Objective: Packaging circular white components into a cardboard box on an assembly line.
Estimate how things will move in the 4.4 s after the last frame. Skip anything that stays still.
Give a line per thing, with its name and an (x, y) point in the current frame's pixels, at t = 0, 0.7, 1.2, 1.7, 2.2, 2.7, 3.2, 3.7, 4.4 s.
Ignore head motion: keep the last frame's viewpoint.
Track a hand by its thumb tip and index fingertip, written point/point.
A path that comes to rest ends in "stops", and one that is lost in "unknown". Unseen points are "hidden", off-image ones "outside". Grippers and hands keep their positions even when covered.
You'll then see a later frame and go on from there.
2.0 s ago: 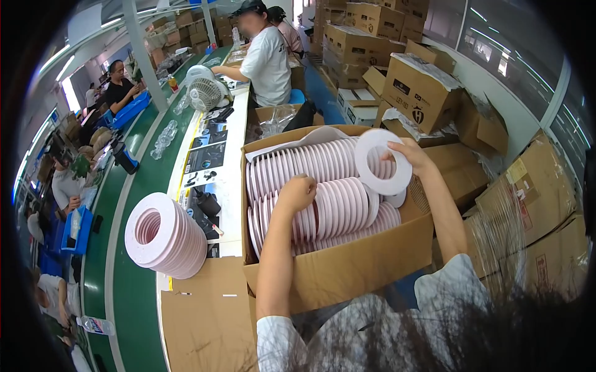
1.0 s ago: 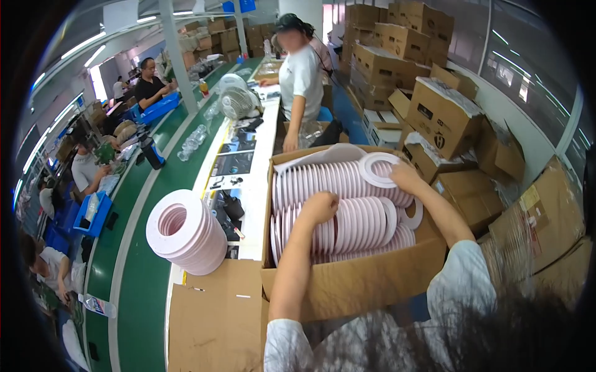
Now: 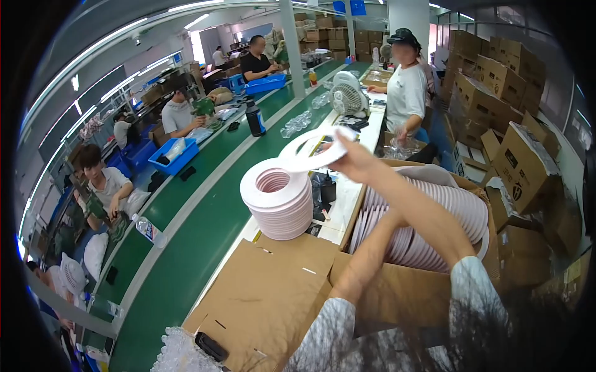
white plastic ring: (315, 149) (278, 175) stops
white plastic ring: (457, 249) (457, 249) (457, 249) (456, 251) (462, 253) (483, 222) (489, 203) (470, 202) (474, 193)
right hand: (338, 129)/(325, 144) (329, 170)/(331, 150) (464, 240)/(464, 239) (461, 250)/(453, 241) (473, 246)/(471, 245) (492, 212)/(488, 211) (489, 208)/(490, 201) (472, 217)/(469, 216) (478, 206)/(475, 197)

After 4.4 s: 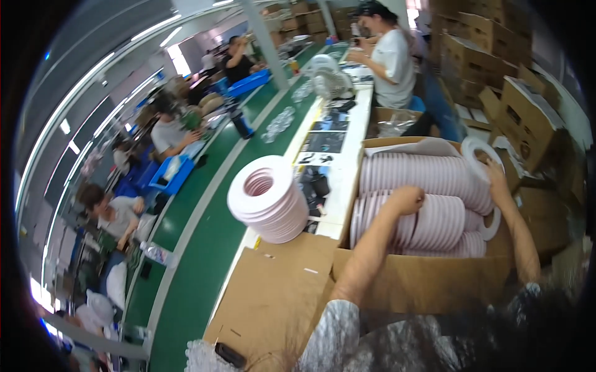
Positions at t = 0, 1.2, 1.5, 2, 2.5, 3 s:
white plastic ring: (482, 161) (265, 177) (260, 185) stops
white plastic ring: (459, 221) (459, 221) (459, 221) (459, 221) (465, 226) (491, 189)
right hand: (490, 174)/(484, 164) (269, 212)/(268, 185) (264, 220)/(260, 206) (445, 166)/(445, 156) (463, 206)/(461, 213) (501, 189)/(495, 185)

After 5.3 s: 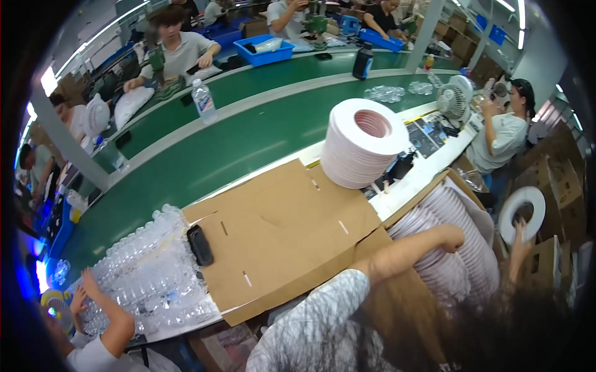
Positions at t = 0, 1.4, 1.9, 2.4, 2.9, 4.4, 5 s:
white plastic ring: (521, 216) (371, 119) stops
white plastic ring: (462, 299) (462, 299) (462, 299) (480, 314) (511, 289) (500, 278) (461, 138)
right hand: (518, 225)/(519, 219) (476, 301)/(478, 299) (463, 307)/(464, 295) (487, 310)/(484, 311) (510, 311)/(514, 303) (495, 297)/(497, 291) (474, 146)/(466, 142)

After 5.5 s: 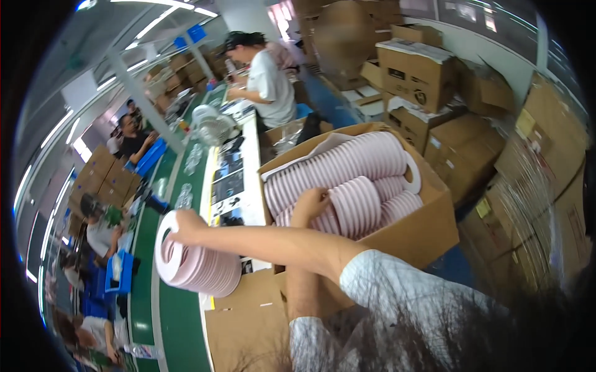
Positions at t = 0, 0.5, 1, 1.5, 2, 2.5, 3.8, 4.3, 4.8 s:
white plastic ring: (409, 174) (409, 174) (409, 174) (414, 180) (423, 165) (396, 151) (239, 142) (168, 252) (169, 265)
left hand: (327, 197)/(327, 195) (333, 199)/(334, 194) (326, 204)/(325, 203) (334, 196)/(334, 194) (333, 199)/(332, 198) (335, 198)/(334, 198) (332, 194)/(331, 193) (325, 193)/(324, 192) (275, 205)/(274, 203)
right hand: (168, 236)/(178, 225) (338, 177)/(334, 164) (406, 159)/(405, 153) (413, 157)/(412, 141) (427, 152)/(430, 142) (402, 139)/(402, 138) (251, 129)/(253, 131) (169, 233)/(171, 214) (209, 279)/(183, 270)

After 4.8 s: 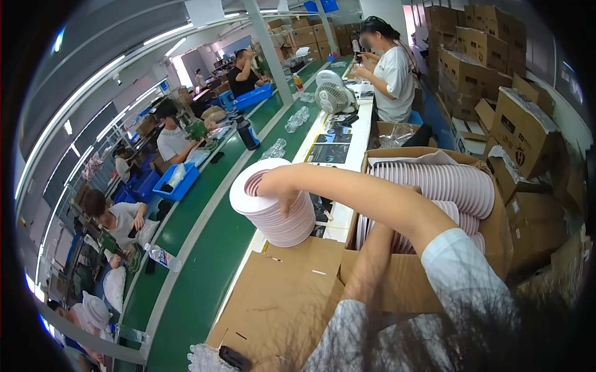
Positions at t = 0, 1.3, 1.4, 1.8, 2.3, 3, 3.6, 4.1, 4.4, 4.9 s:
white plastic ring: (260, 185) (284, 175) (284, 175) (284, 175) (284, 175) (284, 175) (284, 175) hidden hidden hidden
white plastic ring: (454, 216) (451, 225) (457, 218) (481, 196) (489, 183) (481, 163) (321, 123) (254, 174) (267, 172) (267, 172)
left hand: (379, 185)/(378, 182) (421, 201)/(421, 200) (422, 201)/(422, 200) (424, 203)/(423, 201) (423, 203)/(421, 201) (420, 201)/(419, 199) (432, 193)/(433, 186) (410, 202)/(410, 198) (415, 198)/(415, 196) (426, 196)/(426, 191)
right hand: (287, 217)/(265, 197) (449, 215)/(450, 224) (455, 206)/(453, 213) (486, 189)/(476, 190) (481, 186)/(481, 177) (482, 182)/(481, 178) (335, 109)/(331, 114) (261, 156)/(267, 156) (272, 152)/(276, 142) (325, 131)/(326, 127)

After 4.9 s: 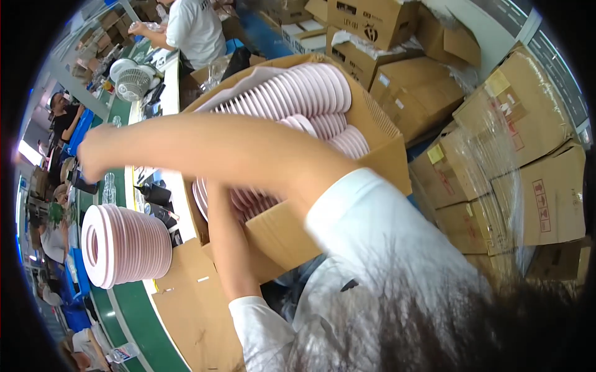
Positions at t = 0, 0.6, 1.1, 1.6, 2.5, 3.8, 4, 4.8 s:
white plastic ring: (301, 146) (301, 146) (306, 145) (309, 142) (307, 81) (88, 128) (68, 217) (91, 260)
left hand: (243, 138)/(242, 132) (244, 148)/(243, 145) (242, 148)/(242, 146) (244, 147)/(245, 145) (248, 147)/(247, 147) (246, 136)/(248, 132) (214, 141)/(214, 133) (216, 147)/(213, 140)
right hand: (95, 176)/(98, 166) (280, 107)/(279, 99) (299, 136)/(297, 124) (329, 139)/(324, 138) (320, 78)/(318, 78) (126, 85)/(125, 85) (80, 187)/(82, 180) (129, 272)/(108, 258)

